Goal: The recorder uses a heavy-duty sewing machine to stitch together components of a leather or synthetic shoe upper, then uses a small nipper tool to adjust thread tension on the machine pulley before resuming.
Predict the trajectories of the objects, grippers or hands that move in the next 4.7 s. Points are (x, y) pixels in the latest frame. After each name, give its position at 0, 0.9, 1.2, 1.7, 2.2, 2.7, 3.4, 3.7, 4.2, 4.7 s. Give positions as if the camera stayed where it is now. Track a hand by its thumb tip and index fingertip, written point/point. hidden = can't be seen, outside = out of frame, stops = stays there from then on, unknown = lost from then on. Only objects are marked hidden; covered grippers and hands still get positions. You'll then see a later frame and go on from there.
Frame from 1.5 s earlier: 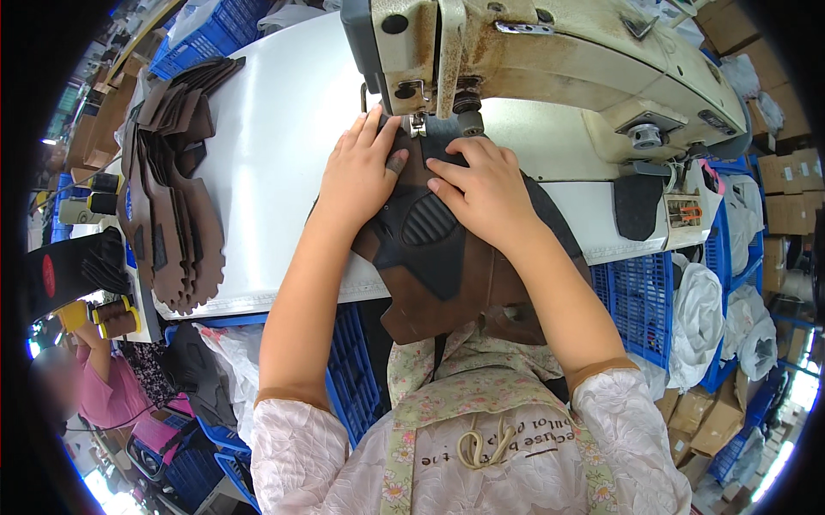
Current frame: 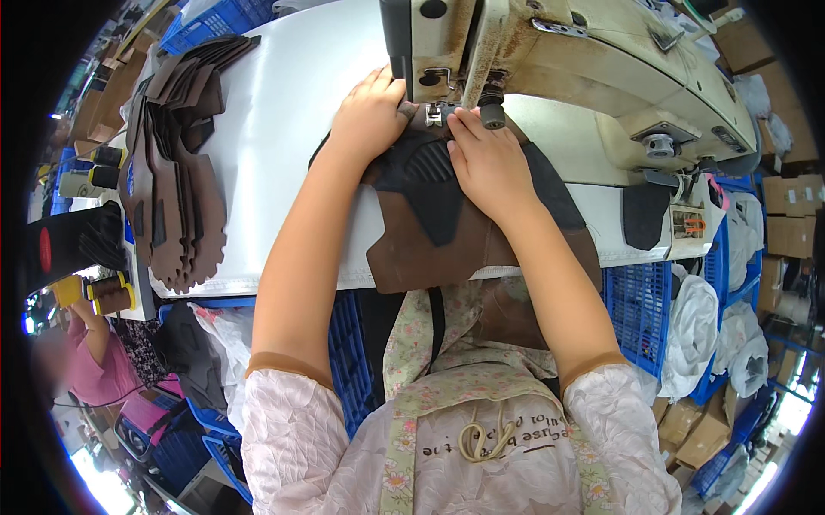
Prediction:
brown and black leather shoe upper: (464, 206) (427, 207) (403, 206) (400, 193) (385, 198) (377, 190) stops
left hand: (404, 113)/(402, 88) (342, 150)/(344, 127) (335, 122)/(349, 103) (348, 108)/(361, 87) (466, 198)/(443, 140) (435, 205)/(445, 165) (438, 204)/(441, 186) (442, 199)/(443, 185) (446, 192)/(444, 188) (449, 194)/(445, 189)
right hand: (453, 144)/(454, 117) (448, 149)/(461, 127) (436, 160)/(461, 135) (451, 146)/(465, 132) (458, 141)/(454, 125) (462, 139)/(456, 126) unknown

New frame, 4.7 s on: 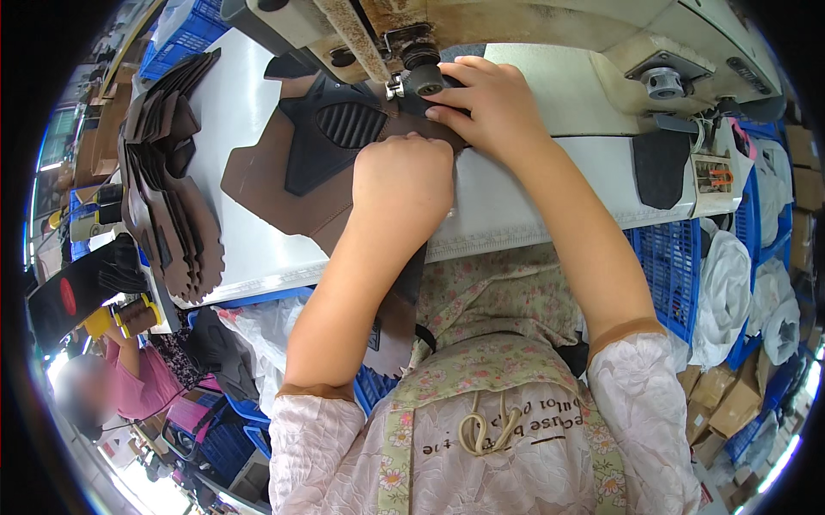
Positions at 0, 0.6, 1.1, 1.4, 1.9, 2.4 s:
brown and black leather shoe upper: (351, 178) (359, 175) (357, 171) (357, 170) (359, 162) (363, 157)
left hand: (429, 173)/(424, 168) (437, 164)/(432, 159) (438, 162)/(431, 159) (441, 157)/(434, 155) (442, 142)/(436, 141) (445, 137)/(438, 140)
right hand: (433, 113)/(429, 95) (437, 107)/(433, 92) (434, 104)/(430, 86) (434, 101)/(430, 83) (430, 94)/(431, 74) (432, 90)/(437, 74)

